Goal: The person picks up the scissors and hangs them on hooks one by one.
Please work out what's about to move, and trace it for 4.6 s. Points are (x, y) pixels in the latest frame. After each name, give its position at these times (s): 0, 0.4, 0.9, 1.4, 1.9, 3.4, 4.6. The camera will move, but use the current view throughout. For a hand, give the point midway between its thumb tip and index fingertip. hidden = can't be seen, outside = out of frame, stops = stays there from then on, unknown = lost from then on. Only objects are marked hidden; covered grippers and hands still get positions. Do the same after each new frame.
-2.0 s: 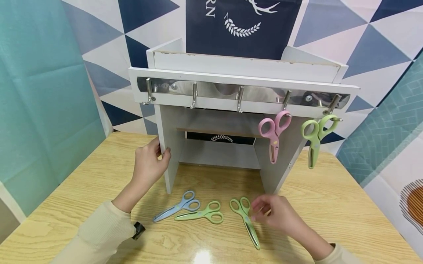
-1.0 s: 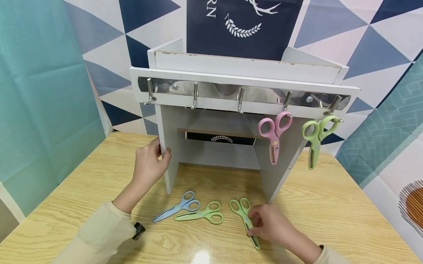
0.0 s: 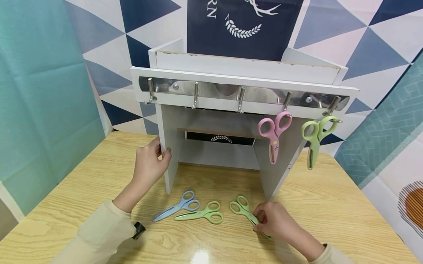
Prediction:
green scissors: (249, 215) (249, 216) (248, 216) (249, 218) (250, 207) (235, 195) (238, 174)
right hand: (261, 226) (261, 226) (261, 225) (262, 225) (261, 218) (246, 204) (248, 183)

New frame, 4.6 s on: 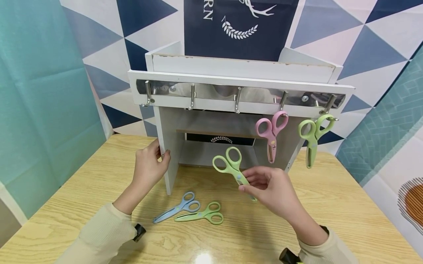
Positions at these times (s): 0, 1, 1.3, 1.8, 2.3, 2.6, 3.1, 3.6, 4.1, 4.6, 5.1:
green scissors: (237, 175) (242, 165) (243, 161) (242, 154) (240, 147) (238, 145) (237, 143) (232, 141) (233, 141) (230, 138) (230, 137)
right hand: (247, 183) (249, 176) (252, 172) (251, 165) (249, 160) (247, 156) (246, 153) (240, 151) (240, 151) (234, 154) (231, 171)

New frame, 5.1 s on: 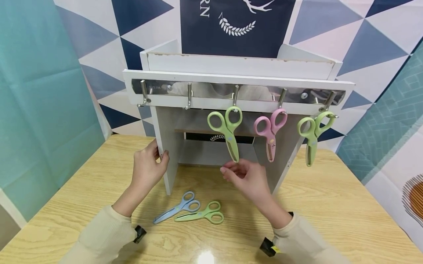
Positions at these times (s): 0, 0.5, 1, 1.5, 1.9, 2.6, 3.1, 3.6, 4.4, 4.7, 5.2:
green scissors: (201, 214) (201, 214) (201, 214) (191, 217) (196, 220) (226, 221) (228, 218) (228, 216) (230, 215) (231, 215) (238, 211)
light blue scissors: (179, 208) (179, 208) (179, 208) (179, 208) (185, 209) (204, 220) (208, 220) stops
right hand: (230, 170) (217, 198) (203, 216) (197, 228) (204, 230) (232, 224) (233, 217) (234, 221) (238, 225) (240, 224) (252, 219)

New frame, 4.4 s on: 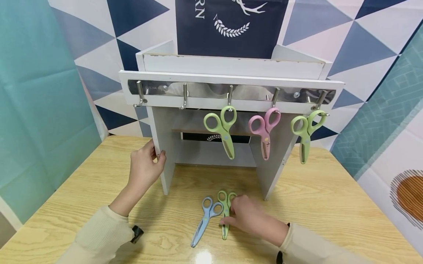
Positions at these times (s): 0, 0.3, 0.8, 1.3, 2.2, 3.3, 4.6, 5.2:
green scissors: (226, 213) (227, 213) (234, 209) (237, 205) (237, 202) (238, 192) (226, 191) (223, 192)
right hand: (234, 222) (237, 222) (248, 217) (250, 213) (250, 209) (246, 202) (235, 203) (232, 203)

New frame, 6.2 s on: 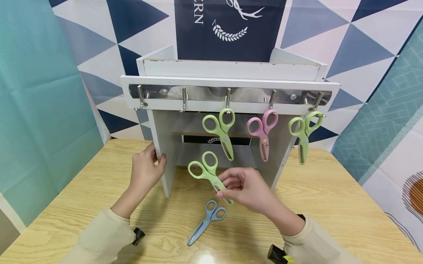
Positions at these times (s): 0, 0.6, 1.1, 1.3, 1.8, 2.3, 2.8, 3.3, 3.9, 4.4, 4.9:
green scissors: (214, 179) (207, 169) (201, 161) (202, 155) (192, 144) (189, 140) (184, 135) stops
right hand: (224, 190) (218, 181) (213, 173) (212, 168) (203, 155) (201, 150) (204, 170) (204, 205) (205, 242) (217, 240) (229, 227)

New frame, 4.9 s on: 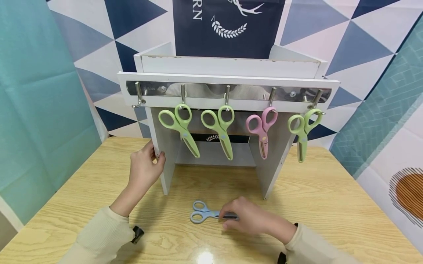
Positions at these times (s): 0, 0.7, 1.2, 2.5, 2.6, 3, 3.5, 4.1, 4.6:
light blue scissors: (212, 214) (212, 214) (212, 214) (213, 214) (213, 213) (214, 207) (213, 201) (211, 197) (208, 194)
right hand: (228, 225) (227, 217) (228, 217) (230, 215) (228, 213) (228, 212) (225, 210) (223, 208) (220, 205)

